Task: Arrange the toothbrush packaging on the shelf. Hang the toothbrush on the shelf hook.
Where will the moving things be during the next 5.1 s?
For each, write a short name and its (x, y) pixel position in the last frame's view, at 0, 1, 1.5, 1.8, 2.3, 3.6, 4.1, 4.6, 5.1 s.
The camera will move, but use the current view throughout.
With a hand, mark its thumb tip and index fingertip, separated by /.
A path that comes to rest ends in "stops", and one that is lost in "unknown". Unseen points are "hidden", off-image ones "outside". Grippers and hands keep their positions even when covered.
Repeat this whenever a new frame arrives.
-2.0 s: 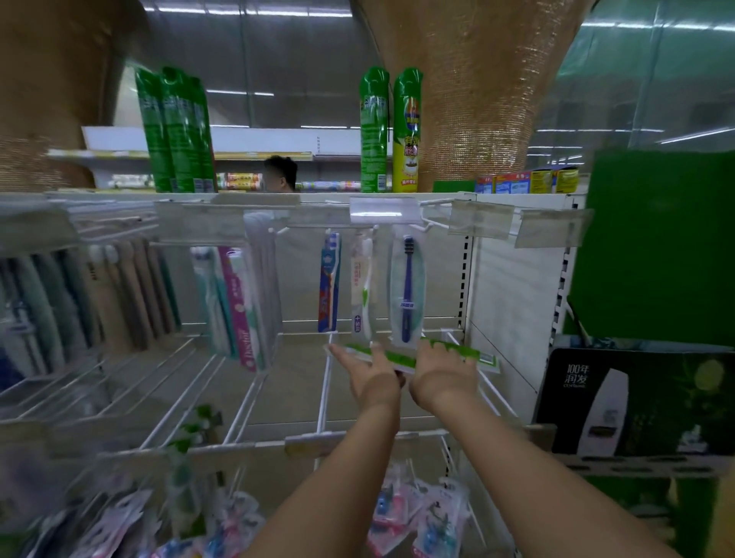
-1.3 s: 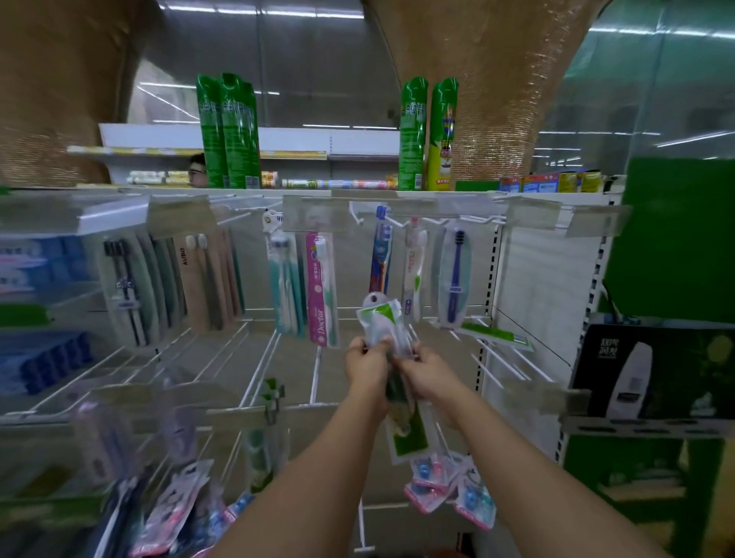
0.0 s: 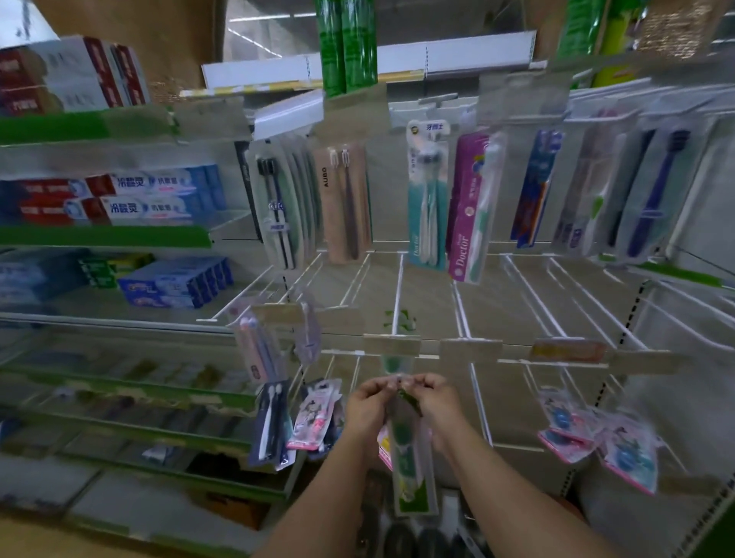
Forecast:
green and clear toothbrush pack: (408, 446) (399, 402) (400, 394) (403, 389) (399, 380) (400, 364) stops
green and clear toothbrush pack: (680, 274) (680, 274) (680, 274) (680, 274) (680, 274) (680, 274) (673, 271) (656, 276) (645, 293)
left hand: (397, 391)/(402, 389) (388, 353)/(392, 346) (394, 344)/(393, 335) (379, 343)/(388, 336) (382, 350)/(390, 350) (654, 295)/(673, 304) (715, 281)/(702, 273) (681, 273)/(665, 262) (688, 294)/(677, 289)
right hand: (401, 387)/(400, 384) (403, 353)/(404, 347) (400, 358)/(404, 351) (409, 351)/(409, 347) (431, 352)/(427, 358) outside (729, 279)/(721, 280) (715, 290)/(707, 270) (721, 305)/(712, 277)

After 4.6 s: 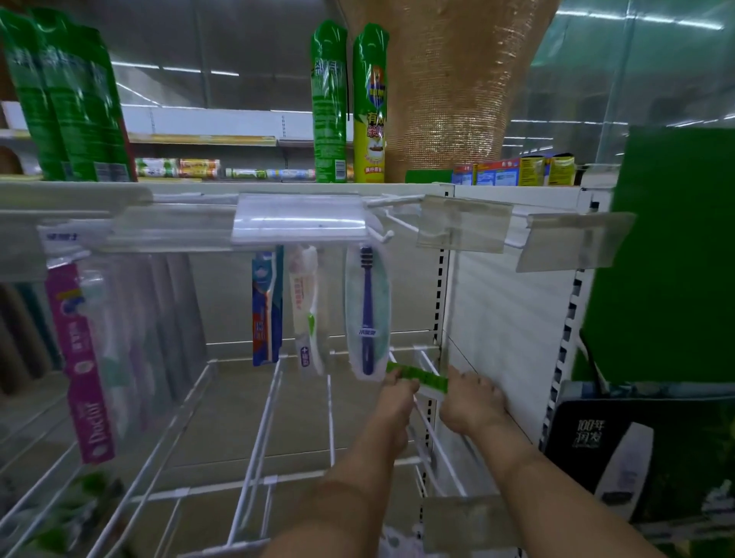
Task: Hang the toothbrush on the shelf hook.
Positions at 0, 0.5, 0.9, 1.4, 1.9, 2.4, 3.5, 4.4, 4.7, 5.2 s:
green and clear toothbrush pack: (418, 376) (402, 402) (385, 403) (245, 451) outside outside outside outside outside outside
left hand: (417, 386)/(411, 368) (421, 413)/(411, 408) (397, 419)/(340, 399) (207, 451)/(223, 439) outside outside outside (21, 545)/(12, 538) outside outside
right hand: (450, 401)/(449, 374) (445, 428)/(443, 389) (432, 439)/(416, 415) outside/(252, 524) outside outside outside (62, 547)/(60, 550) outside outside

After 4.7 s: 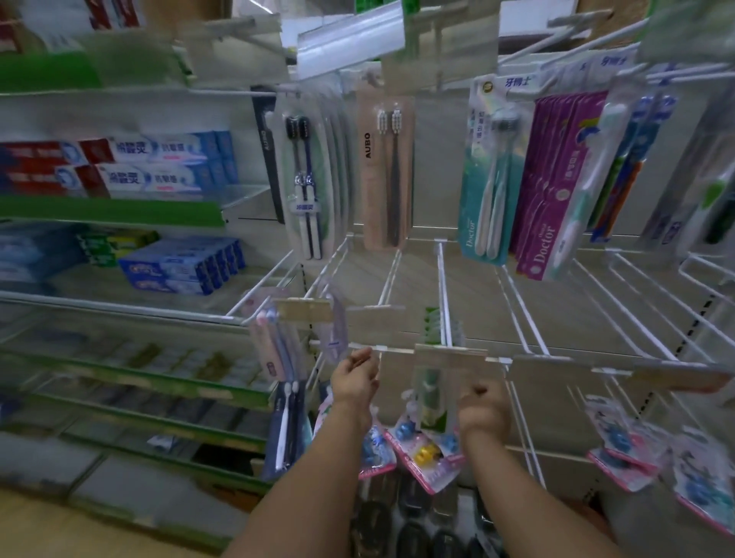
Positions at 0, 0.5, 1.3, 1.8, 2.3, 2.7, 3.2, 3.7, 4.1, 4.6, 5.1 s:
lavender oval toothbrush pack: (333, 328) (333, 328) (333, 328) (314, 359) (315, 419) (431, 381) (672, 367) outside outside outside outside
left hand: (377, 363)/(375, 352) (304, 342)/(313, 335) (321, 312)/(328, 312) (303, 338)/(307, 334) (305, 360)/(318, 368) (415, 321)/(424, 327) (637, 320)/(670, 299) outside outside outside outside
right hand: (468, 381)/(464, 385) (347, 340)/(335, 337) (340, 309)/(330, 315) (320, 336)/(308, 341) (332, 355)/(322, 370) (446, 328)/(444, 337) (671, 308)/(659, 299) outside outside outside outside

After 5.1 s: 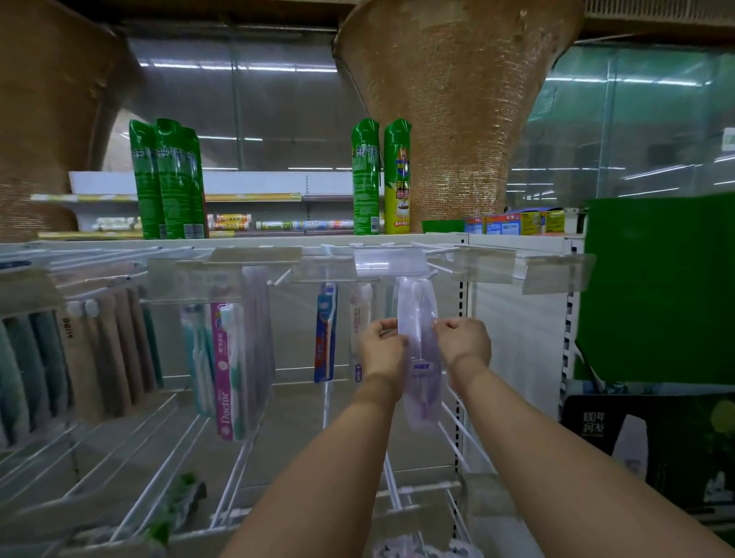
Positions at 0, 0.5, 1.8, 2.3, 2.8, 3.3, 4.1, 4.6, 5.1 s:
lavender oval toothbrush pack: (418, 349) (402, 329) (364, 369) hidden hidden hidden hidden hidden hidden
pink children's toothbrush pack: outside outside outside outside outside outside outside (50, 527) (60, 498)
left hand: (404, 344)/(408, 326) (396, 334)/(400, 333) outside outside outside outside outside (24, 557)/(32, 529) (47, 522)/(56, 521)
right hand: (436, 321)/(431, 338) (424, 314)/(417, 331) (176, 549)/outside outside outside outside outside (69, 515)/(61, 516) (78, 503)/(58, 510)

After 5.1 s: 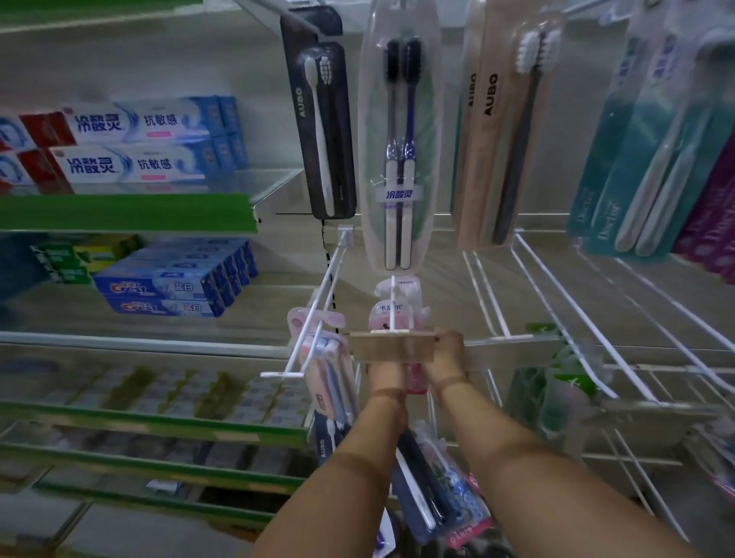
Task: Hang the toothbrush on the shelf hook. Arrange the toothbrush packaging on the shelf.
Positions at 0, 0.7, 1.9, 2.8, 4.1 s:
pink children's toothbrush pack: (400, 328) (390, 316) stops
black twin toothbrush pack: (420, 483) (416, 479) (441, 489) (332, 283) (326, 154)
left hand: (400, 349)/(411, 350) (396, 417)/(396, 408) (426, 512)/(444, 510) (327, 300)/(265, 214) (303, 158)/(289, 111)
right hand: (414, 335)/(411, 339) (415, 411)/(417, 419) (459, 534)/(450, 505) (331, 265)/(335, 249) (311, 160)/(328, 129)

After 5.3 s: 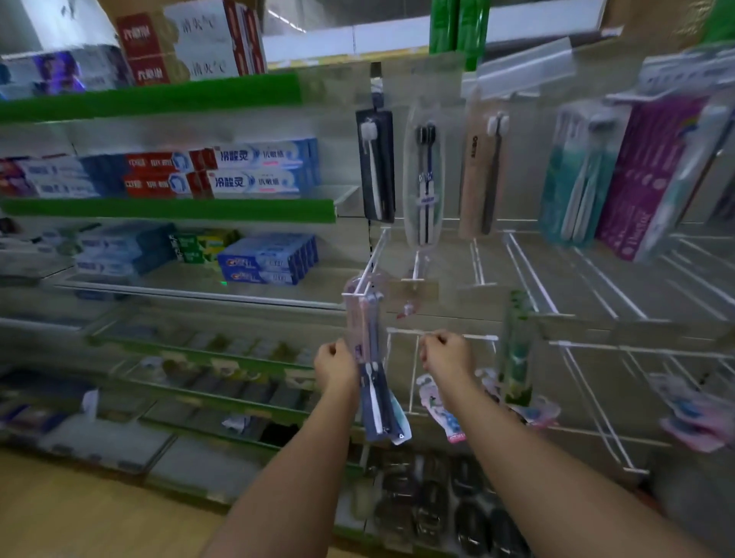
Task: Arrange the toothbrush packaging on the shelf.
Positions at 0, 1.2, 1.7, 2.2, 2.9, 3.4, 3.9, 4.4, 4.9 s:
black twin toothbrush pack: (376, 400) (376, 407) (411, 427) (409, 374) (359, 243) (338, 188) (356, 163) (363, 160) (364, 163)
left hand: (341, 345)/(350, 349) (373, 398)/(378, 393) (401, 421)/(411, 412) (393, 364)/(403, 359) (360, 231)/(360, 236) (345, 195)/(335, 184) (361, 177)/(349, 146) (369, 167)/(358, 154) (350, 222)/(352, 221)
right hand: (425, 341)/(417, 346) (381, 394)/(384, 390) (423, 413)/(419, 416) (428, 358)/(427, 369) (380, 246)/(374, 254) (362, 202)/(352, 198) (368, 185)/(360, 184) (364, 155)/(379, 150) (387, 202)/(380, 217)

